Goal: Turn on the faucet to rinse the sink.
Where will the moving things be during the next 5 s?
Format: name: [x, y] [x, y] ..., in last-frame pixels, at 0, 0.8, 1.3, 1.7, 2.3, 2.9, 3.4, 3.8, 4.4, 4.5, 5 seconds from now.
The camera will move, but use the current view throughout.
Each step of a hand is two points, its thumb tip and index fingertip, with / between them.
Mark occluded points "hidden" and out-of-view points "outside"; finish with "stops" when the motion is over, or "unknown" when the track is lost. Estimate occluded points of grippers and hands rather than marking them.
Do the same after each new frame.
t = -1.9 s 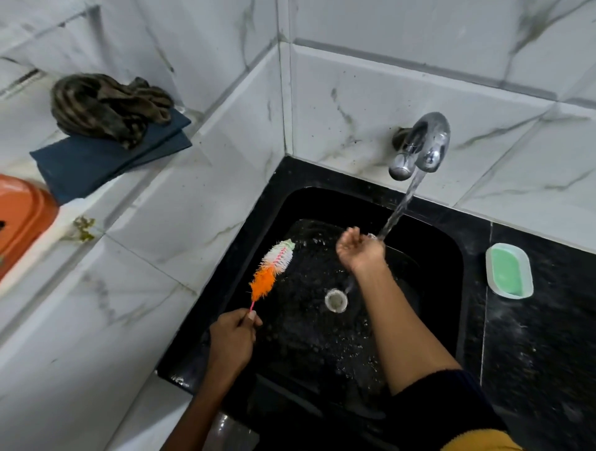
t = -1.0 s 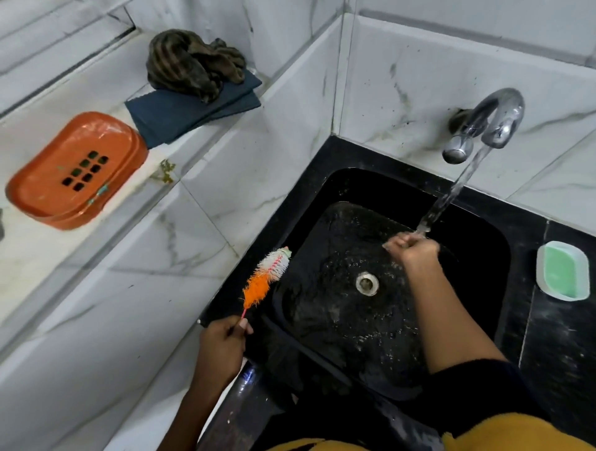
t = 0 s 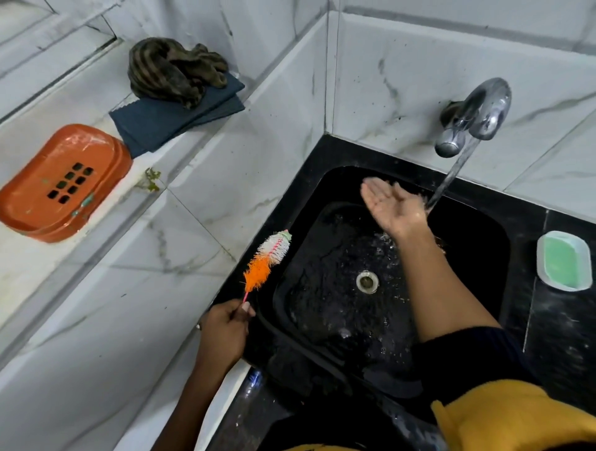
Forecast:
orange and white bottle brush: [257, 272] [275, 262] [276, 263] [272, 256] [280, 239] [299, 220] [310, 226] [312, 227] [318, 243] [316, 246] [308, 262]
left hand: [245, 301]/[254, 317] [261, 291]/[270, 307] [263, 291]/[272, 307] [260, 285]/[269, 300] [263, 262]/[270, 276] [280, 234]/[279, 247] [290, 235]/[281, 248] [291, 238]/[281, 250] [299, 253]/[290, 265] [297, 258]/[287, 270] [289, 275]/[281, 288]
right hand: [396, 194]/[374, 190] [385, 187]/[371, 179] [407, 249]/[403, 239] [376, 217]/[360, 215] [327, 251]/[311, 256] [392, 245]/[389, 241] [380, 256]/[379, 248] [342, 256]/[327, 260] [383, 250]/[377, 249] [347, 271]/[337, 276] [388, 257]/[388, 250]

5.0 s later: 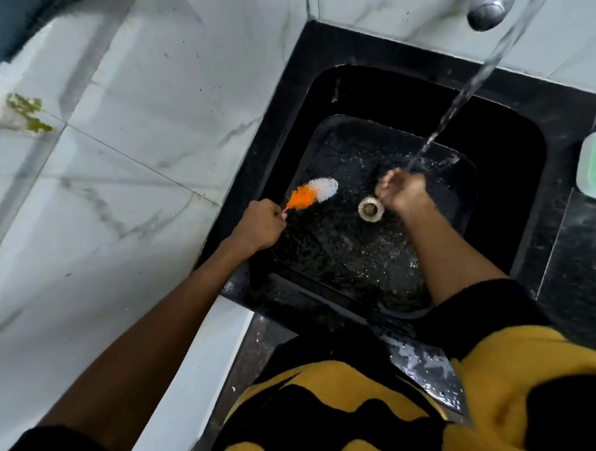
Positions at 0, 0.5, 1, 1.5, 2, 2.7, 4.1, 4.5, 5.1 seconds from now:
orange and white bottle brush: [302, 197] [306, 202] [332, 214] [331, 211] [300, 194] [314, 184] [340, 210] stops
left hand: [282, 215]/[274, 230] [286, 218]/[277, 233] [313, 231]/[304, 246] [314, 229]/[311, 247] [283, 215]/[288, 233] [296, 203]/[299, 221] [323, 228]/[327, 246] [318, 225]/[322, 243] [320, 228]/[325, 246]
right hand: [395, 180]/[395, 173] [356, 246]/[354, 259] [380, 234]/[375, 245] [401, 181]/[396, 177] [381, 196]/[382, 190] [393, 181]/[395, 173] [464, 194]/[455, 189] [404, 196]/[396, 185] [441, 173]/[425, 159]

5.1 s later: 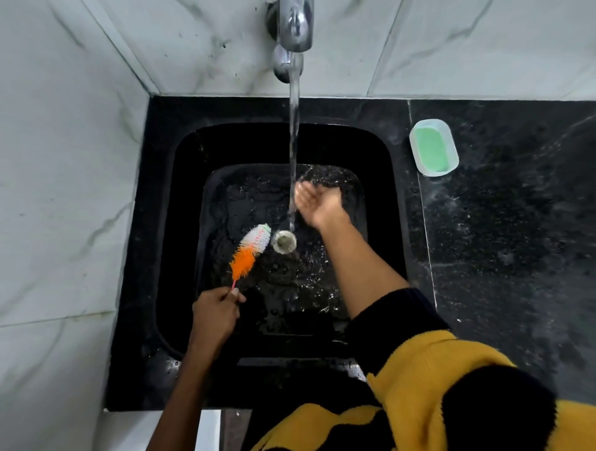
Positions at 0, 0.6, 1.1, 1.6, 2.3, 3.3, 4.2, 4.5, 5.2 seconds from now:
orange and white bottle brush: [243, 261] [232, 268] [231, 266] [227, 277] [220, 282] [189, 297] [200, 295] [203, 293] [210, 291]
left hand: [233, 287]/[244, 303] [223, 295]/[235, 309] [222, 292]/[235, 309] [221, 305]/[233, 319] [214, 311]/[228, 324] [185, 329]/[202, 341] [196, 327]/[211, 338] [198, 323]/[214, 336] [204, 320]/[220, 333]
right hand: [323, 193]/[304, 187] [364, 199]/[359, 183] [290, 207]/[288, 207] [341, 215]/[343, 223] [363, 245]/[368, 252] [301, 183]/[283, 177] [254, 257]/[245, 271] [302, 245]/[293, 250] [292, 198]/[295, 196]

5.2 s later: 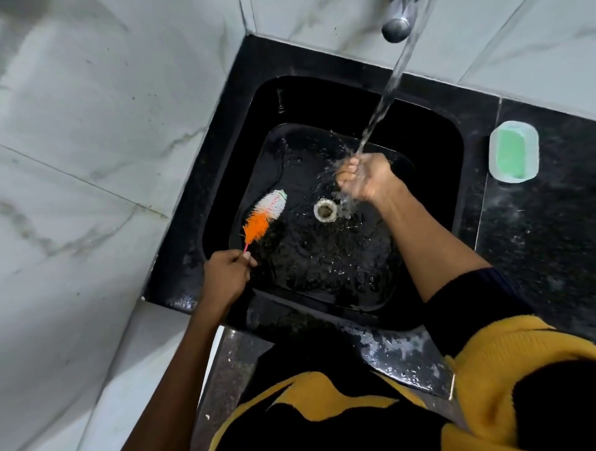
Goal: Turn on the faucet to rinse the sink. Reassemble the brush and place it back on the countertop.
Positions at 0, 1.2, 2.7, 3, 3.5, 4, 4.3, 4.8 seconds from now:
orange and white bottle brush: [256, 226] [252, 229] [292, 198] [285, 205] [275, 215] [268, 224] [264, 225] [259, 228]
left hand: [244, 250]/[255, 266] [241, 253]/[251, 269] [279, 223]/[288, 241] [273, 230]/[282, 247] [262, 240]/[272, 256] [256, 249]/[266, 265] [252, 252]/[263, 268] [247, 254]/[259, 270]
right hand: [353, 165]/[358, 162] [349, 168]/[347, 165] [398, 16]/[402, 28] [402, 7]/[382, 30] [374, 104]/[384, 102] [380, 89]/[388, 80] [384, 83]/[395, 73] [326, 179]/[317, 190]

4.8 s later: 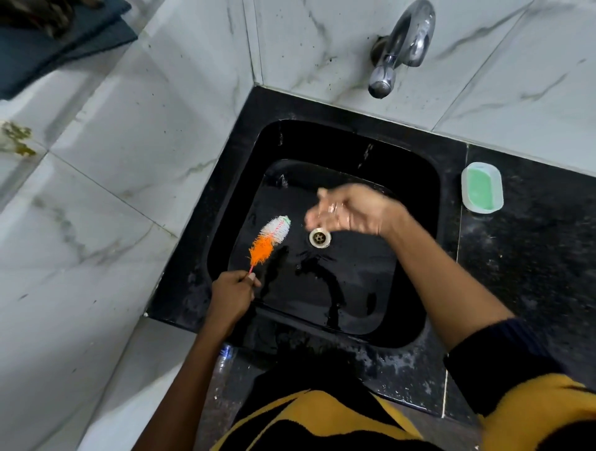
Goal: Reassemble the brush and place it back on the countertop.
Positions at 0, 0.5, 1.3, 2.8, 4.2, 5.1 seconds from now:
orange and white bottle brush: [262, 248] [262, 252] [271, 254] [279, 252] [282, 248] [345, 255]
left hand: [249, 272]/[260, 287] [251, 275]/[260, 290] [259, 278]/[269, 293] [265, 276]/[275, 291] [270, 270]/[278, 285] [319, 289]/[327, 294]
right hand: [323, 205]/[316, 213] [344, 242]/[338, 249] [349, 273]/[348, 262] [349, 294]/[348, 296] [353, 238]/[346, 233] [325, 273]/[326, 280]

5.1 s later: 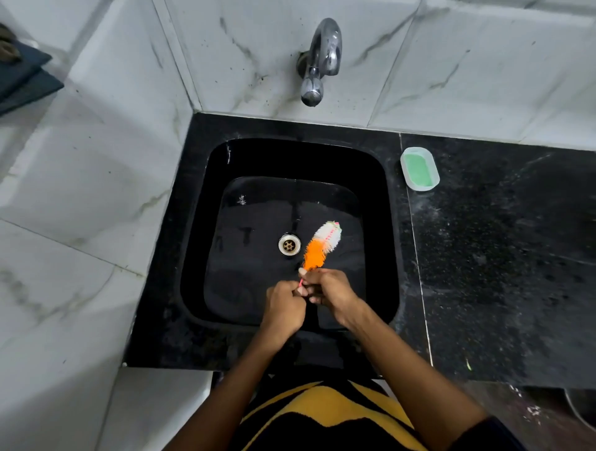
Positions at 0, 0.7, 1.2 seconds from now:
orange and white bottle brush: [315, 255] [391, 236] [448, 239]
left hand: [298, 293]/[306, 296] [384, 281]/[379, 294] [450, 289]/[445, 282]
right hand: [300, 276]/[303, 282] [376, 257]/[388, 270] [435, 257]/[446, 270]

